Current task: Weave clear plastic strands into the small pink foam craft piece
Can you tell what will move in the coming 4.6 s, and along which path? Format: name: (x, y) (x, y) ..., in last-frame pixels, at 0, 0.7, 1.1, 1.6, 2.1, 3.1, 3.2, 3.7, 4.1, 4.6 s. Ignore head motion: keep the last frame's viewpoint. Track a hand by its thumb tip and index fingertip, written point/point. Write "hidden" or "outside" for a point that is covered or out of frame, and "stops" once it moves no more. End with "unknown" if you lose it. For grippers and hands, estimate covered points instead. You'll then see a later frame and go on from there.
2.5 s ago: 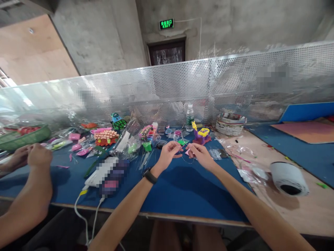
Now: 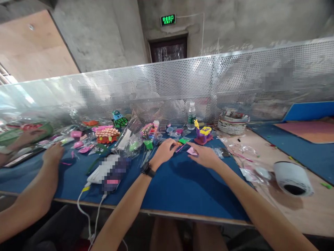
left hand: (179, 145)/(178, 148) (183, 159)/(184, 148) (184, 157)/(182, 149) (181, 151)/(178, 152) (180, 151)/(177, 151) (182, 159)/(181, 155) (182, 159)/(183, 156) (181, 157)/(183, 159) (181, 155)/(183, 156) (179, 151)/(181, 153)
right hand: (190, 154)/(187, 142) (196, 146)/(193, 143) (197, 144)/(195, 142) (193, 149)/(190, 148) (188, 152)/(192, 155) (188, 157)/(188, 158) (188, 157)/(189, 158) (189, 158)/(187, 159) (193, 149)/(189, 147) (191, 153)/(187, 143)

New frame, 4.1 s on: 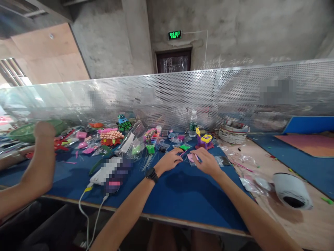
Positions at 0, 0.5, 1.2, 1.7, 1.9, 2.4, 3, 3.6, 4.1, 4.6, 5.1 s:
thin clear plastic strand: (186, 156) (185, 154) (190, 150) (188, 157) (188, 160) (188, 164) (189, 166) (189, 162) (188, 156) (188, 151) (186, 150)
left hand: (181, 161)/(183, 162) (180, 157)/(182, 159) (187, 154)/(184, 145) (185, 151)/(187, 152) (185, 151)/(187, 152) (184, 153)/(187, 153) (186, 156)/(186, 155) (187, 154)/(189, 156) (184, 154)/(188, 152) (184, 156)/(189, 154) (185, 156)/(191, 155)
right hand: (193, 155)/(189, 153) (191, 160)/(188, 149) (194, 152)/(189, 150) (193, 154)/(190, 150) (193, 155)/(189, 152) (194, 155)/(191, 158) (195, 155)/(194, 163) (193, 153)/(193, 162) (184, 159)/(187, 163) (181, 161)/(181, 165) (188, 154)/(189, 164)

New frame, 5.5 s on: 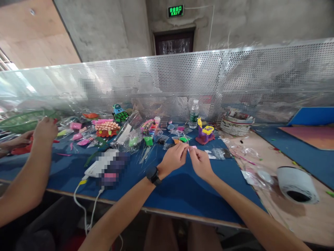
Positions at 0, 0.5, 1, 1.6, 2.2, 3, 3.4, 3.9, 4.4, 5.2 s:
thin clear plastic strand: (186, 142) (186, 142) (186, 141) (181, 142) (189, 145) (184, 147) (182, 146) (181, 147) (184, 148) (193, 141)
left hand: (186, 149)/(190, 149) (186, 149)/(190, 148) (187, 149)/(190, 152) (179, 141)/(179, 146) (185, 144)/(187, 145) (181, 142)/(183, 144) (178, 139)/(179, 140) (180, 139)/(180, 143) (178, 139)/(178, 141) (182, 139)/(180, 141)
right hand: (190, 147)/(196, 160) (190, 149)/(194, 160) (194, 149)/(192, 159) (187, 146)/(183, 149) (198, 145)/(194, 143) (188, 152)/(193, 151) (190, 150)/(184, 147) (188, 154)/(182, 151) (189, 152)/(190, 152) (212, 131)/(201, 138)

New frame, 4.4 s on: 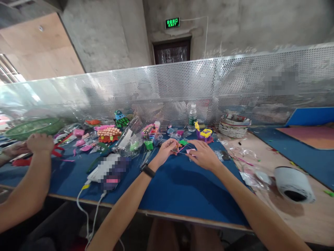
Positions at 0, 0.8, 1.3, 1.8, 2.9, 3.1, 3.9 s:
thin clear plastic strand: (183, 151) (191, 144) (191, 154) (187, 152) (190, 154) (187, 156) (188, 159)
left hand: (177, 142)/(177, 144) (180, 143)/(179, 144) (183, 150)/(182, 147) (183, 147)/(182, 147) (188, 152)/(187, 150) (188, 153)/(187, 152) (185, 155)/(187, 155)
right hand: (187, 154)/(189, 155) (208, 134)/(199, 140) (191, 149)/(190, 146) (185, 158)/(183, 157) (193, 149)/(190, 152) (189, 152)/(188, 156) (189, 152)/(192, 154)

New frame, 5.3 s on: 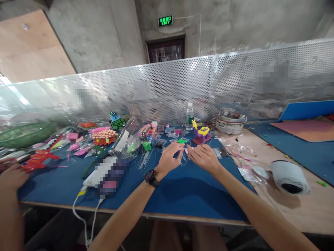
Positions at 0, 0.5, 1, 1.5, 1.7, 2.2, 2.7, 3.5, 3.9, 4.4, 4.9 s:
thin clear plastic strand: (184, 155) (180, 151) (180, 152) (181, 154) (180, 153) (179, 152) (180, 155) (182, 154) (181, 150) stops
left hand: (183, 151)/(185, 151) (177, 146)/(177, 148) (183, 150)/(182, 150) (183, 149)/(182, 150) (182, 148)/(181, 149) (179, 145)/(177, 148) (181, 150)/(181, 148) (182, 149)/(186, 146) (178, 145)/(182, 144) (177, 144)/(180, 143) (179, 147)/(183, 145)

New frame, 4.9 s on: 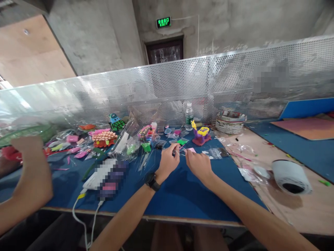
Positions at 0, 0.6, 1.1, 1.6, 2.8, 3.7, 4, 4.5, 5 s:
thin clear plastic strand: (182, 151) (184, 154) (185, 153) (184, 157) (187, 161) (186, 155) (187, 154) stops
right hand: (187, 152)/(188, 153) (190, 151)/(185, 149) (191, 151)/(185, 145) (188, 153)/(182, 150) (185, 151)/(188, 157) (189, 148)/(189, 148) (189, 148)/(188, 148) stops

